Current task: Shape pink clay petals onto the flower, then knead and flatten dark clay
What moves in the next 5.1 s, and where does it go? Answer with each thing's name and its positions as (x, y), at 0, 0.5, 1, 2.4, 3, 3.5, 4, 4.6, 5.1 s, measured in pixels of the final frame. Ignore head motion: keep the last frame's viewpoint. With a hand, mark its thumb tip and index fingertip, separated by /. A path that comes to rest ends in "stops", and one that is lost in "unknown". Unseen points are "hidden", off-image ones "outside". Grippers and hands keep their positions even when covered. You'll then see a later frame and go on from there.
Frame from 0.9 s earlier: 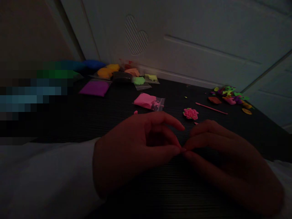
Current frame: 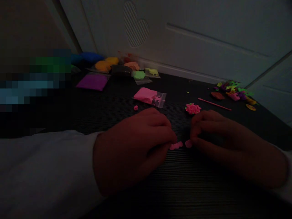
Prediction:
small pink clay petal: (189, 144) (186, 139) (186, 138) (185, 142) (185, 142) (184, 142) (185, 142) (186, 143) hidden
left hand: (168, 144)/(177, 147) (171, 148)/(177, 150) (188, 146)/(184, 140) (175, 144)/(177, 150) (175, 146)/(177, 152) (175, 148)/(177, 152) (176, 151)/(187, 149) stops
right hand: (196, 141)/(195, 145) (191, 137)/(191, 142) (192, 139)/(191, 141) (190, 141)/(193, 146) (191, 141)/(194, 145) (190, 140)/(193, 144) (188, 141)/(193, 145) (200, 141)/(194, 143) (199, 142)/(191, 145)

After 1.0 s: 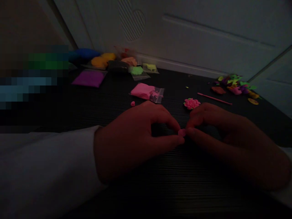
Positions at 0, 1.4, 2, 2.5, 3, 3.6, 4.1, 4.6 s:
left hand: (184, 140)/(181, 135) (171, 139)/(174, 145) (171, 141)/(173, 147) (172, 143)/(174, 147) (172, 146)/(184, 144) (172, 146)/(183, 142) (173, 146)/(183, 143) (170, 142)/(180, 142)
right hand: (189, 133)/(188, 136) (187, 136)/(190, 140) (188, 136)/(191, 140) (187, 135)/(191, 139) (185, 136)/(190, 140) (197, 135)/(192, 138) (196, 137)/(189, 139) (199, 142)/(189, 143)

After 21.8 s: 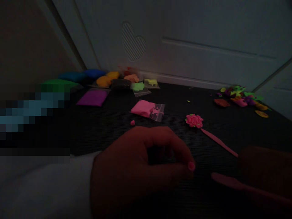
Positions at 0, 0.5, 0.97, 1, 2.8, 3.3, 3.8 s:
pink clay petal chain: (192, 166) (193, 165) (193, 168) (193, 168) (196, 158) (188, 143) (196, 165)
pink paddle-tipped sculpting tool: hidden hidden hidden hidden (266, 164) (260, 163) (254, 161)
left hand: (191, 172)/(191, 172) (196, 178)/(192, 175) (194, 180)/(192, 180) (195, 181)/(193, 181) (195, 166)/(201, 171) (189, 147)/(188, 158) (194, 167)/(191, 177)

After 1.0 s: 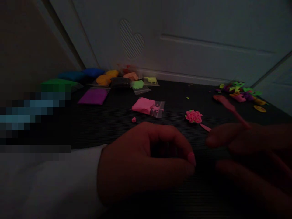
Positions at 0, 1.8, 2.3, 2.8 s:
pink clay petal chain: (192, 158) (195, 149) (187, 136) (195, 156)
pink paddle-tipped sculpting tool: hidden (259, 151) (253, 150) (248, 148)
left hand: (194, 169)/(192, 169) (194, 156)/(199, 160) (188, 139)/(187, 150) (193, 157)/(191, 167)

